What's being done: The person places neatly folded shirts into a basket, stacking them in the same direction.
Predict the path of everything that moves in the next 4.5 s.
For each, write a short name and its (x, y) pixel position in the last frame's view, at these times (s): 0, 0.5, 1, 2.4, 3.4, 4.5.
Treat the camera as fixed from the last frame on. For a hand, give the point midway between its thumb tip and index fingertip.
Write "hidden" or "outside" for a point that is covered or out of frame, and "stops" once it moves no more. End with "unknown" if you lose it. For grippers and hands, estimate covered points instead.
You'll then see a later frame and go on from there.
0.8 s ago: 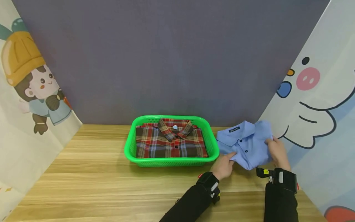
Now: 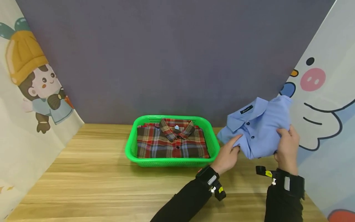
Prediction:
folded light blue collared shirt: (255, 129) (250, 127) (230, 124) (179, 126) (174, 136) (173, 138)
left hand: (243, 139) (232, 128) (213, 123) (157, 129) (148, 146) (146, 144)
right hand: (280, 127) (278, 123) (255, 123) (201, 133) (205, 134) (205, 137)

